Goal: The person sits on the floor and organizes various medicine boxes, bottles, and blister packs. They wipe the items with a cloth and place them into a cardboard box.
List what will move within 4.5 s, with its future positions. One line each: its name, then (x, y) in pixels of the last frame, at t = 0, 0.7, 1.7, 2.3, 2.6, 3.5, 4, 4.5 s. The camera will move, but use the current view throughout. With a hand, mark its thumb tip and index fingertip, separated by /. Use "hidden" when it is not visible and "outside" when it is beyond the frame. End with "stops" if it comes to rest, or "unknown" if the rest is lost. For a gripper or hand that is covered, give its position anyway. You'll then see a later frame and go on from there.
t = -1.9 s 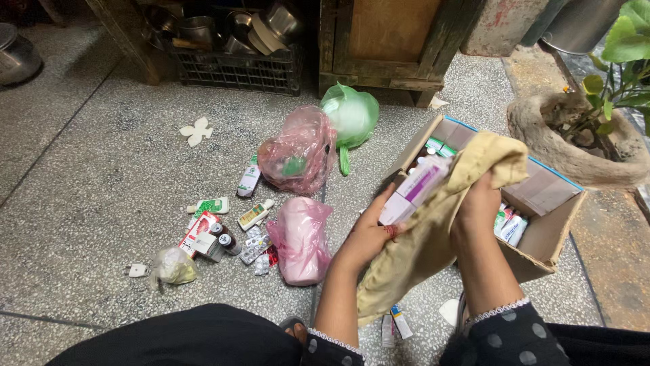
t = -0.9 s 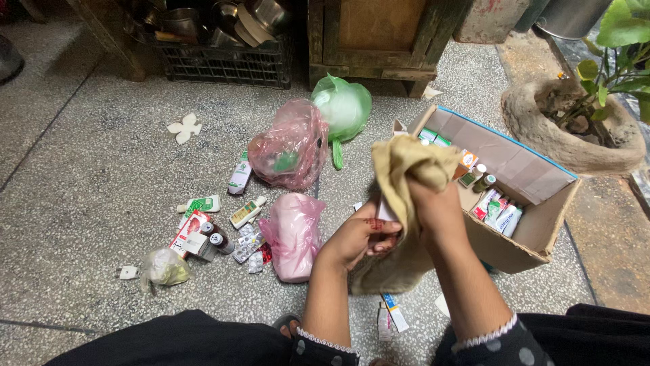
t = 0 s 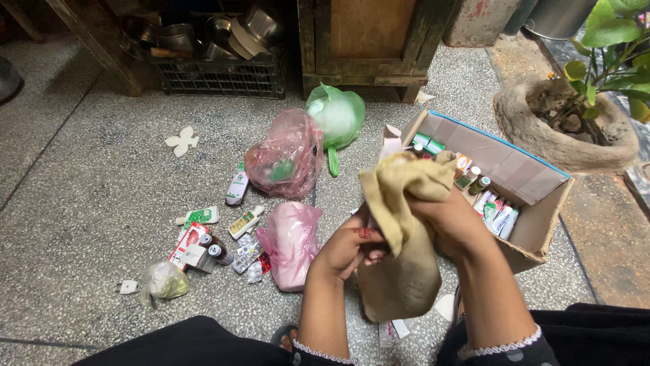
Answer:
yellow cloth: (404, 229) (439, 235) (415, 254) (434, 255) (441, 257) (455, 258) (445, 257) (440, 256)
white and purple medicine box: (391, 147) (388, 170) (448, 150) (382, 163) (392, 164) (372, 223) (372, 221) (370, 218)
left hand: (386, 232)/(388, 195) (363, 193)/(397, 205) (407, 219)/(399, 184) (356, 194)/(393, 197) (362, 191)/(396, 207) (425, 235)/(409, 204) (421, 230)/(406, 202) (416, 226)/(406, 199)
right hand: (404, 200)/(402, 176) (447, 228)/(408, 170) (429, 190)/(420, 173) (445, 229)/(442, 227) (442, 213)/(440, 213) (441, 235)/(452, 209) (436, 231)/(447, 206) (434, 227)/(442, 204)

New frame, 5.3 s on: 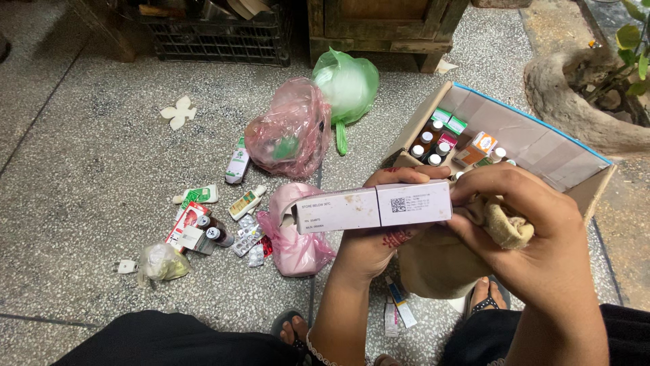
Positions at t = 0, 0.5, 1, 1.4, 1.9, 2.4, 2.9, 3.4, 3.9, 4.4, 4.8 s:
yellow cloth: (449, 259) (449, 259) (455, 255) (466, 247) (403, 264) (401, 261) (404, 242) (408, 261) stops
white and purple medicine box: (374, 207) (375, 207) (371, 203) (364, 197) (375, 209) (364, 206) (371, 201) (338, 204) (344, 209) (340, 203) (350, 193)
small ointment tube: (366, 200) (366, 200) (366, 200) (366, 200) (366, 200) (366, 200) (366, 200) (366, 200) (364, 191) (339, 170) (349, 158)
left hand: (429, 220)/(421, 187) (427, 221)/(420, 187) (422, 217)/(415, 181) (414, 208)/(404, 173) (387, 161)/(393, 151) (380, 168)/(379, 160) (390, 185)/(383, 174) (330, 218)/(330, 205) (329, 224)/(327, 216) (327, 211)/(324, 200) (328, 207)/(326, 195)
right hand: (449, 223)/(460, 195) (449, 222)/(460, 193) (447, 220)/(459, 192) (497, 197)/(491, 163) (385, 246)/(373, 226) (387, 218)/(382, 204) (423, 192)/(423, 178) (404, 222)/(409, 212) (368, 211)/(375, 204) (361, 192)/(360, 188) (375, 164)/(378, 162)

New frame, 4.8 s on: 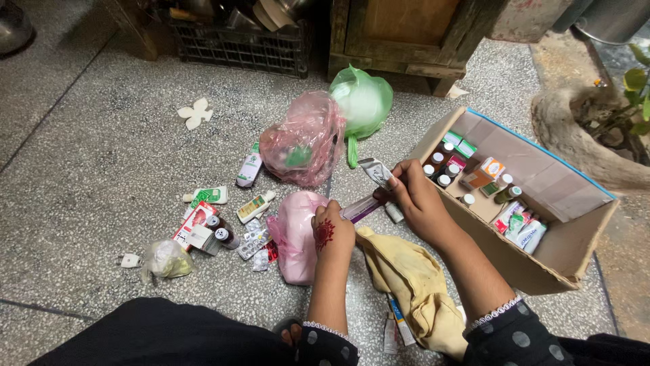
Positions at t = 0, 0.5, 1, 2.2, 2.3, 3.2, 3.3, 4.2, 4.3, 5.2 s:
white and purple medicine box: (361, 207) (358, 206) (381, 201) (496, 219) (498, 225) (483, 238) (484, 242) (482, 241) (484, 242) (495, 232)
small ointment tube: (377, 173) (397, 205) hidden hidden hidden hidden hidden hidden hidden hidden
left hand: (338, 219)/(337, 207) (339, 220)/(340, 208) (360, 218)/(363, 209) (536, 223)/(525, 171) (544, 227)/(533, 176) (530, 234)/(524, 193) (529, 237)/(523, 195) (526, 232)/(514, 190) (525, 234)/(514, 193) (505, 217)/(485, 167)
right hand: (392, 180)/(395, 179) (410, 206)/(412, 206) (407, 199)/(408, 175) (563, 183)/(536, 178) (562, 184)/(541, 179) (544, 195)/(534, 188) (542, 196)/(532, 188) (535, 199)/(519, 194) (533, 201)/(518, 196) (530, 207)/(530, 205)

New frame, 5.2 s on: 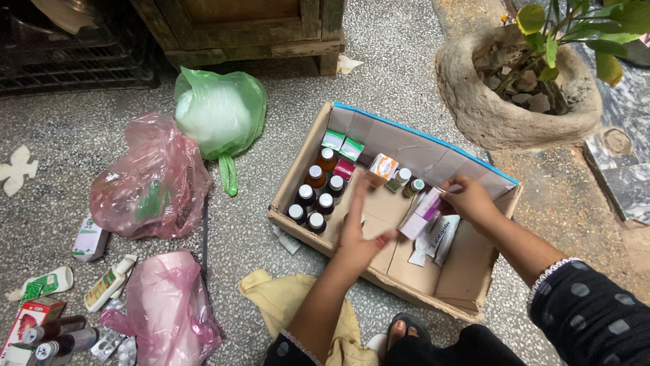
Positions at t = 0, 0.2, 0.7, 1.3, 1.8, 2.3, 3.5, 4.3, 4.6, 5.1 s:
yellow cloth: (289, 310) (289, 310) (289, 310) (289, 310) (289, 310) (289, 310) (287, 318) (194, 302) (164, 338) (140, 358)
white and purple medicine box: (421, 213) (396, 199) (444, 239) hidden hidden (447, 213) stops
crumpled translucent pink plastic bag: (151, 180) (151, 180) (151, 180) (151, 180) (147, 198) (153, 197) (186, 174) stops
green and white syrup box: (90, 239) (90, 239) (90, 239) (90, 239) (90, 239) (90, 239) (162, 229) (170, 302) (138, 293) (99, 297)
left hand: (391, 235)/(358, 176) (361, 234)/(334, 189) (366, 249)/(355, 205) (162, 208)/(134, 192) (121, 248)/(88, 246) (175, 238)/(163, 219) (191, 259)/(136, 241) (178, 343)/(120, 325) (161, 328)/(87, 291) (111, 312)/(152, 262)
right hand: (440, 192)/(440, 188) (418, 187)/(418, 180) (432, 204)/(434, 201) (244, 239)/(203, 213) (202, 223)/(177, 172) (207, 215)/(194, 206) (264, 299)/(272, 296) (218, 311)/(207, 287) (192, 331)/(178, 312) outside/(142, 351)

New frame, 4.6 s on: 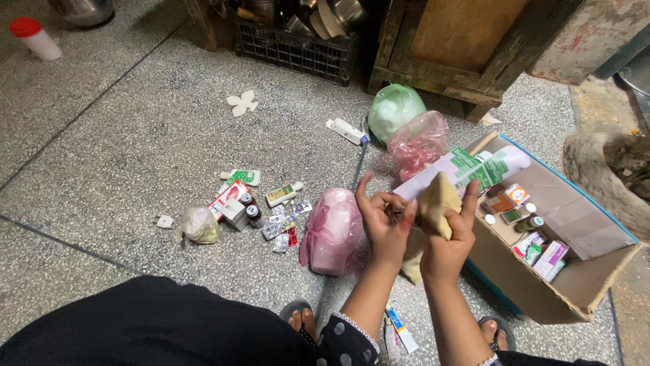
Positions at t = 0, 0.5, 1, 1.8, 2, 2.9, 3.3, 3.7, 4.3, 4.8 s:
yellow cloth: (437, 208) (394, 226) (390, 223) (388, 221) (404, 210) (395, 214) (429, 252) (417, 280) stops
green and white syrup box: (457, 173) (384, 181) (404, 190) (396, 183) (413, 184) (425, 185) (420, 204) (436, 198) (455, 199) (426, 198)
left hand: (413, 211)/(376, 176) (356, 200)/(368, 186) (376, 207)/(382, 192) (368, 193)/(379, 183) (385, 197)/(394, 185) (383, 193)/(400, 188) (383, 200)/(410, 203) (404, 210)/(420, 202) (442, 243)/(422, 185) (393, 205)/(395, 190)
right hand: (427, 221)/(430, 204) (387, 240)/(383, 224) (385, 228)/(389, 212) (377, 219)/(396, 196) (399, 202)/(417, 182) (398, 201)/(419, 190) (469, 200)/(476, 190) (444, 192)/(480, 149) (481, 195)/(476, 164) (434, 220)/(446, 174)

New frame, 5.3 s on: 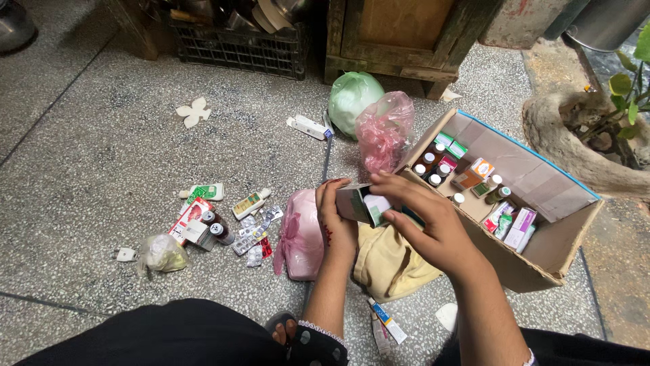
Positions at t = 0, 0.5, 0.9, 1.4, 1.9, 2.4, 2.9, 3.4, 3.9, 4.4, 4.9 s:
green and white syrup box: (366, 204) (376, 209) (386, 199) (415, 189) (511, 166) (462, 186) (463, 191) (471, 169) stops
slim white and blue medicine box: (311, 128) (311, 128) (311, 128) (311, 128) (311, 128) (311, 128) (311, 128) (311, 128) (311, 128) (305, 131) (318, 146)
left hand: (349, 201)/(349, 182) (360, 200)/(361, 184) (365, 204)/(363, 180) (389, 200)/(375, 167) (444, 172)/(424, 141) (462, 198)/(468, 155) (461, 200)/(459, 166) (462, 173)/(460, 155) (331, 162)/(300, 144) (314, 162)/(283, 149) (326, 151)/(315, 146)
right hand: (388, 215)/(377, 191) (392, 201)/(394, 186) (394, 193)/(407, 172) (392, 209)/(416, 191) (497, 179)/(500, 167) (452, 206)/(459, 186) (449, 210)/(451, 198) (490, 177)/(487, 181) (340, 148)/(340, 123) (313, 143)/(319, 133) (326, 164)/(332, 139)

